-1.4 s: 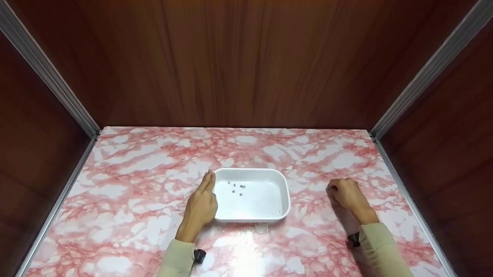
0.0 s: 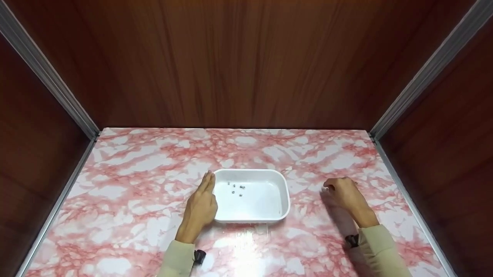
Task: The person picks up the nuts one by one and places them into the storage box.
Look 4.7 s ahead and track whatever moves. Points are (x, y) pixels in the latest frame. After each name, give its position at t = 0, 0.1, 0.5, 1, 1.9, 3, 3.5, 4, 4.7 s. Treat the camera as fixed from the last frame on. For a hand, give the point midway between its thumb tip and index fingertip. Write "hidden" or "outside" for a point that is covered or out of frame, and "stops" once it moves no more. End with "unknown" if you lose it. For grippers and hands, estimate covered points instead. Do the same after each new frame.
small metal nut: (324, 186) (323, 185) (318, 183) (309, 183) (282, 180) (249, 182) (241, 184) (238, 194) (238, 194)
right hand: (328, 188) (329, 186) (324, 183) (312, 181) (286, 179) (254, 180) (247, 180) (245, 181) (251, 179)

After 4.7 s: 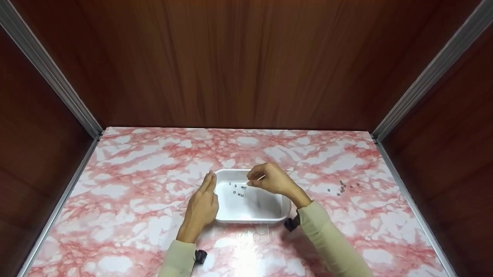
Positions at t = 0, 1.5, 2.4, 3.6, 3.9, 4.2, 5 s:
small metal nut: (338, 195) (338, 195) (338, 195) (337, 196) (336, 196) (336, 196) (321, 188)
right hand: (252, 179) (320, 183) (338, 193) (341, 195) (341, 195) (341, 195) (326, 184)

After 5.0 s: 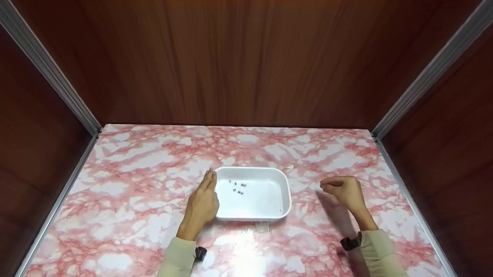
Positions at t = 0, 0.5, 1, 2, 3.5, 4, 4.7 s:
small metal nut: (321, 185) (302, 185) (286, 181) (259, 177) (245, 182) stops
right hand: (326, 181) (307, 180) (292, 176) (264, 170) (245, 172) (253, 172) (290, 176)

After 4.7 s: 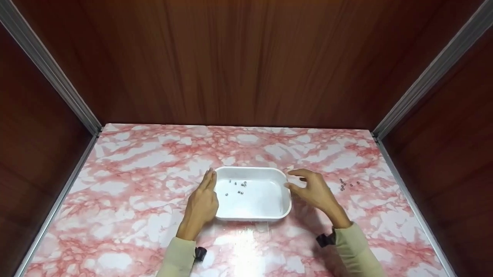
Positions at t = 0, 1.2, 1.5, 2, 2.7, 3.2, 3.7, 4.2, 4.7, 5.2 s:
small metal nut: hidden (328, 189) (327, 189) (327, 189) (327, 188) (325, 179) (315, 174) (297, 174) (277, 176) (264, 175)
right hand: (290, 176) (331, 186) (330, 189) (332, 192) (333, 192) (333, 182) (321, 173) (301, 171) (282, 172) (269, 171)

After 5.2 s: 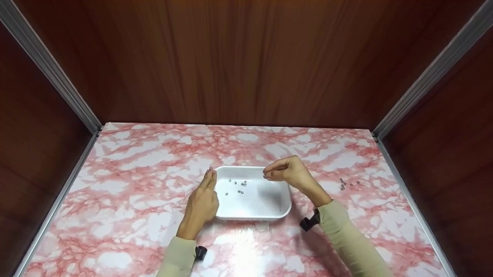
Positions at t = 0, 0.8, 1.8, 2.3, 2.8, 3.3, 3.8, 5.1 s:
small metal nut: (264, 174) (245, 176) (232, 189) stops
right hand: (269, 171) (250, 171) (240, 175) (241, 174) (266, 171) (297, 175) (326, 183) (343, 188)

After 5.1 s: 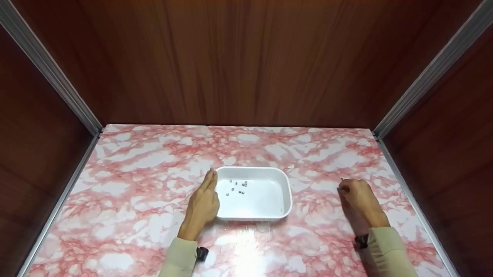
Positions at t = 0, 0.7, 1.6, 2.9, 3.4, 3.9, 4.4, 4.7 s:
small metal nut: (340, 188) (341, 187) (337, 185) (311, 181) (293, 176) (274, 173) (258, 171) (251, 172)
right hand: (344, 188) (343, 186) (342, 185) (317, 175) (299, 172) (280, 168) (263, 167) (256, 169)

